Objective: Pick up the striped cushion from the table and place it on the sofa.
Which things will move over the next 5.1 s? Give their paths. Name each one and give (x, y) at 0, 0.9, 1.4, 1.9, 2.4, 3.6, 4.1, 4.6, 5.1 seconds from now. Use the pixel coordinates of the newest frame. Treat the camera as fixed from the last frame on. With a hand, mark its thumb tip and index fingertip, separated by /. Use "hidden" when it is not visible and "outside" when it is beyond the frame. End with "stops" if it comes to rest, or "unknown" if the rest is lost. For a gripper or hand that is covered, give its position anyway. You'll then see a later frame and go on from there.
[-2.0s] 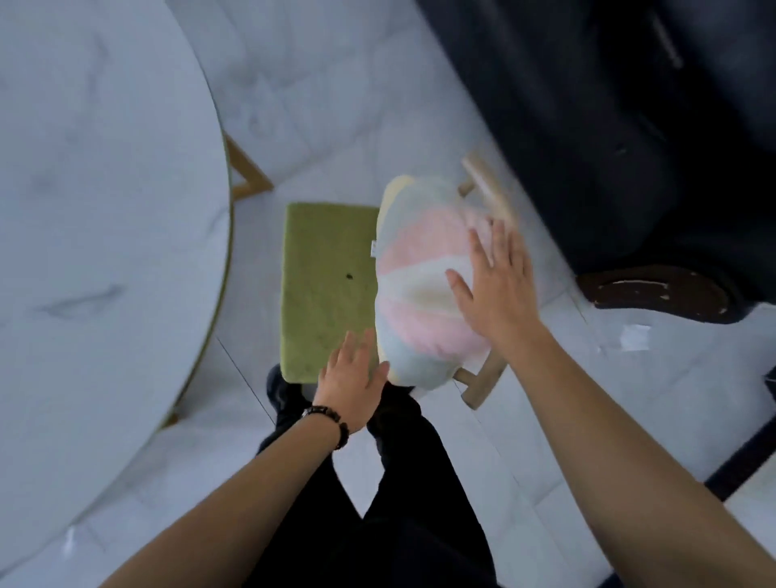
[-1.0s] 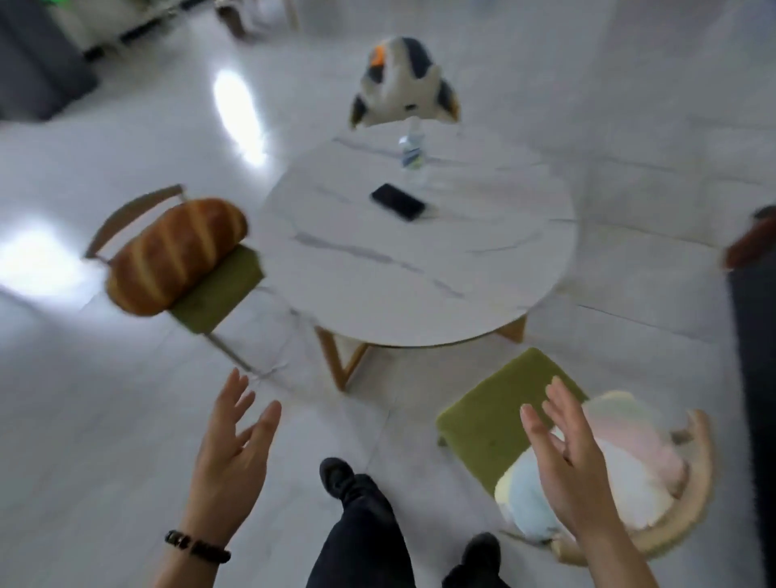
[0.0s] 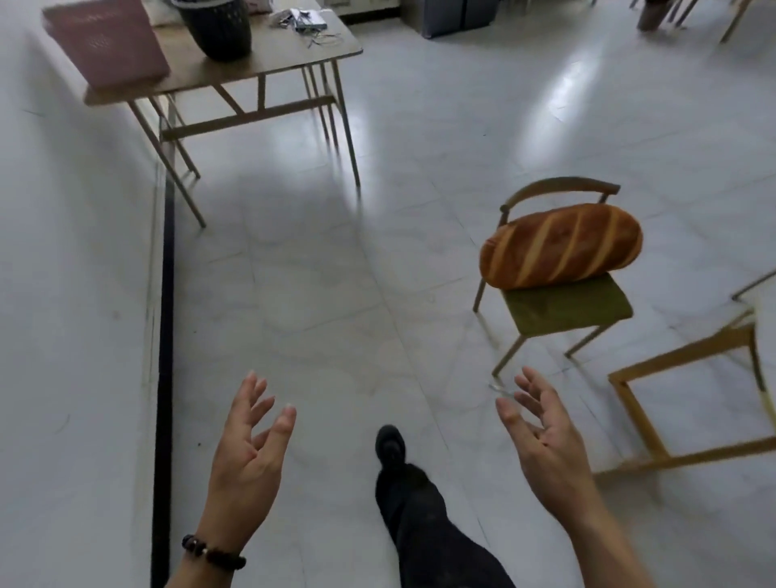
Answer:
zigzag striped cushion with grey back: hidden outside outside outside outside outside outside (178, 19) (255, 135)
left hand: (287, 411)/(255, 367) (147, 61)/(131, 55) (170, 15)/(156, 9) outside (194, 2)/(193, 15) outside outside outside (289, 108)/(291, 123)
right hand: (502, 402)/(518, 362) (252, 53)/(272, 46) (239, 12)/(256, 13) outside outside outside outside (163, 11)/(186, 18) (215, 115)/(250, 144)

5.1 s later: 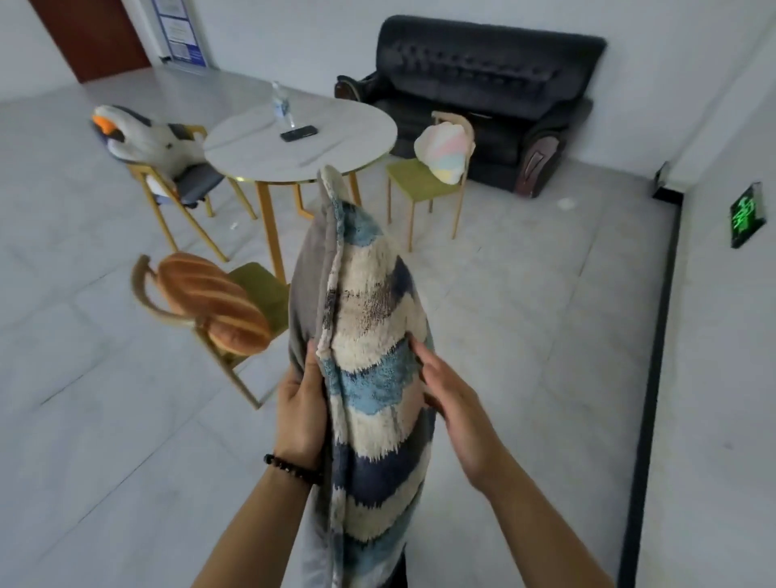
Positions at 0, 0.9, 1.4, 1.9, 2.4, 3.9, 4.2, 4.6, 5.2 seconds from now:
zigzag striped cushion with grey back: (367, 394) (587, 115) (581, 67) (574, 50) (524, 27) (489, 90) (489, 94) (492, 93) (491, 101)
left hand: (318, 342)/(335, 336) (559, 76)/(547, 92) (556, 49)/(542, 62) (557, 33)/(551, 38) (516, 18)/(497, 21) (474, 89)/(471, 87) (476, 83)/(476, 80) (479, 80)/(476, 80) (459, 103)/(461, 105)
right hand: (422, 362)/(409, 336) (634, 94)/(624, 114) (613, 60)/(615, 64) (593, 51)/(589, 63) (535, 33)/(537, 31) (495, 99)/(500, 97) (507, 88)/(513, 86) (511, 85)/(516, 85) (514, 112)/(514, 118)

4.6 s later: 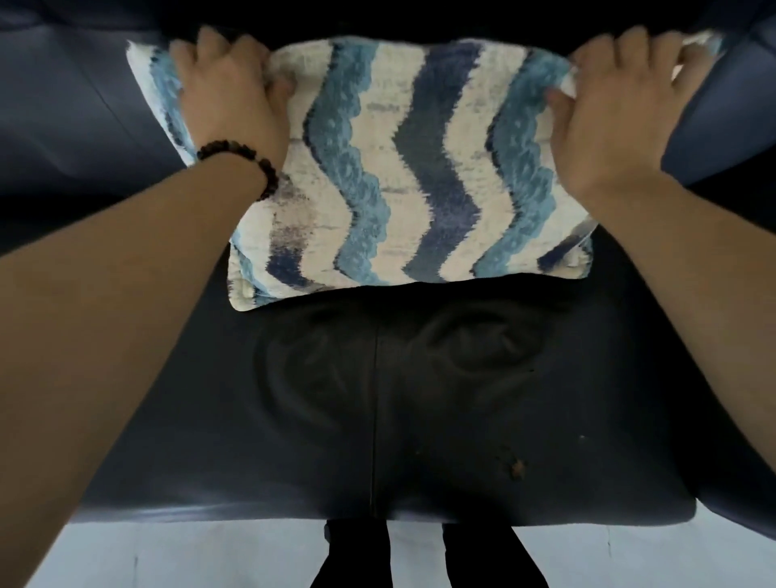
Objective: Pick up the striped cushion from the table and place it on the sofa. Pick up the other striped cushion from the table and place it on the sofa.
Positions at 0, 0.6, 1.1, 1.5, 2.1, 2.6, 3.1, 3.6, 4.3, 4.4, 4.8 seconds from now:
zigzag striped cushion with grey back: (424, 164) (425, 181) (429, 188) (435, 177) (433, 186) (434, 172) (430, 196) (436, 185) stops
left hand: (273, 72)/(250, 62) (248, 237)/(267, 243) (314, 202)/(298, 151) (358, 178)/(355, 116) (306, 263)/(325, 204) (358, 156)/(314, 102) (310, 219)/(261, 237) (339, 497)/(309, 391) unknown
right hand: (565, 81)/(602, 59) (588, 232)/(575, 241) (502, 207)/(540, 154) (513, 196)/(543, 117) (520, 265)/(487, 239) (463, 171)/(514, 100) (501, 217)/(576, 228) (739, 463)/(693, 365) unknown

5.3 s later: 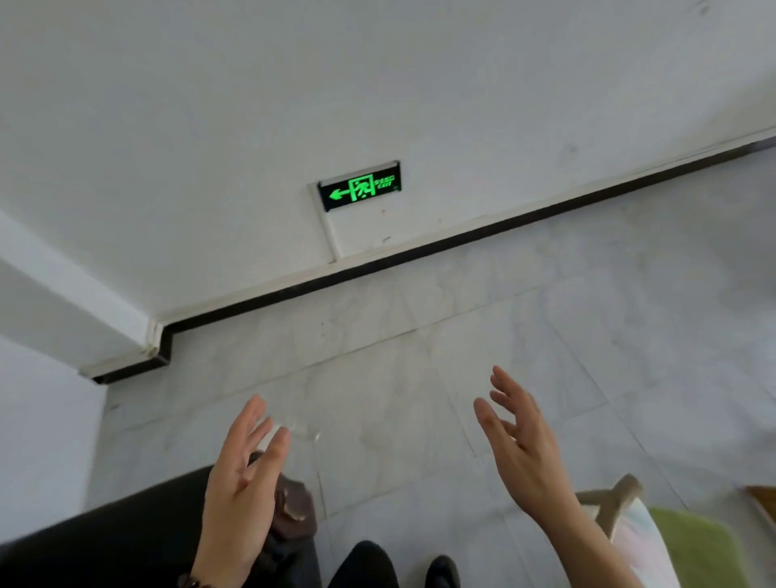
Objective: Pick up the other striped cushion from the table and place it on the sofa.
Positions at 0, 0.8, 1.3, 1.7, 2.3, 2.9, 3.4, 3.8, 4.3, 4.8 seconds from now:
left hand: (286, 429)/(262, 388) (604, 124)/(605, 110) (750, 37)/(744, 30) outside outside outside outside outside outside outside
right hand: (484, 404)/(492, 365) (696, 207)/(719, 211) outside outside outside outside outside outside outside outside

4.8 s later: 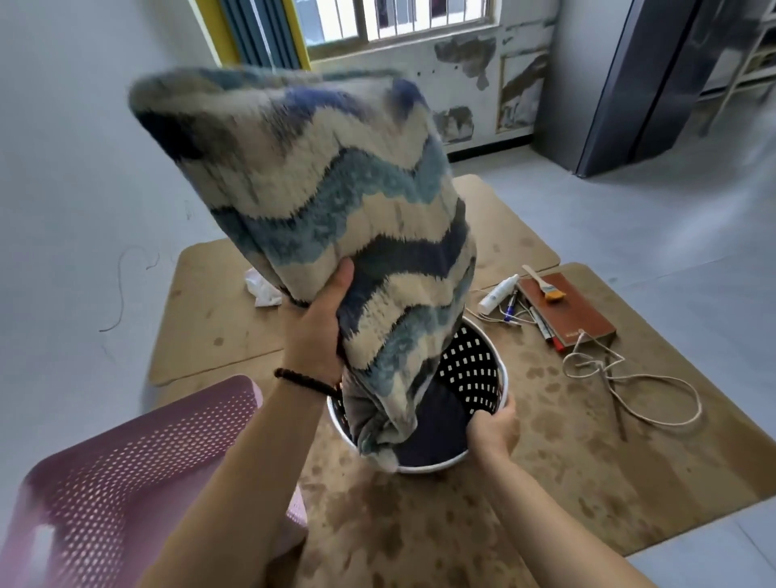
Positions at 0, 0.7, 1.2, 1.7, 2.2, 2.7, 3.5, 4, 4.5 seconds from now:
zigzag striped cushion with grey back: (346, 249) (374, 143) (576, 256) hidden hidden hidden hidden hidden hidden
left hand: (354, 273)/(342, 256) (272, 185)/(280, 163) (396, 290)/(415, 257) unknown
right hand: (478, 412)/(491, 389) (510, 148)/(480, 151) outside unknown

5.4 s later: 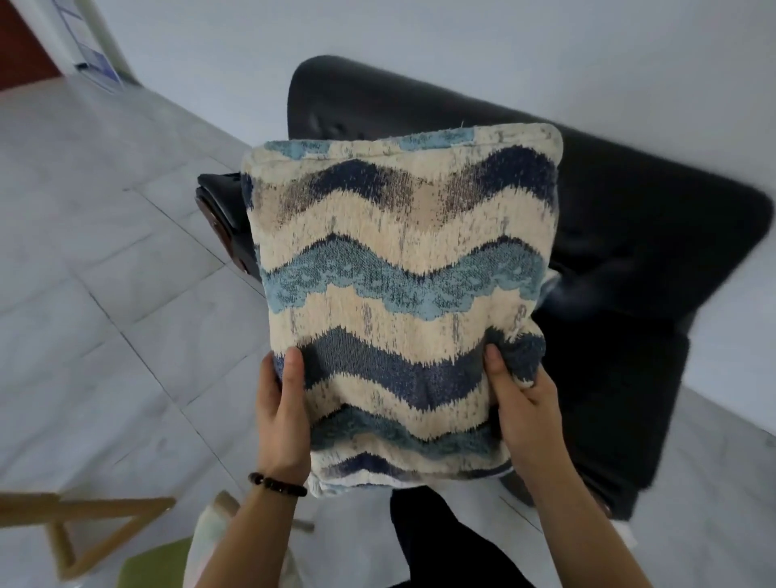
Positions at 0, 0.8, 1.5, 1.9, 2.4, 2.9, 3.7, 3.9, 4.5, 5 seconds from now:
zigzag striped cushion with grey back: (403, 327) (240, 113) (293, 104) (306, 122) (325, 162) (329, 197) (335, 183) (347, 189) (349, 189) (352, 194)
left hand: (297, 345)/(298, 336) (187, 121)/(191, 130) (257, 80)/(258, 96) (281, 107)/(284, 116) (301, 164)/(304, 182) (318, 175)/(316, 166) (335, 156)/(332, 156) (342, 159)/(344, 153) (325, 163)/(323, 170) (307, 191)/(298, 199)
right hand: (488, 352)/(482, 339) (290, 126)/(289, 120) (301, 123)/(312, 129) (307, 129)/(322, 143) (321, 160)/(332, 157) (337, 197)/(348, 196) (366, 188)/(384, 189) (379, 199)/(403, 190) (386, 201)/(395, 211) (365, 227)/(376, 246)

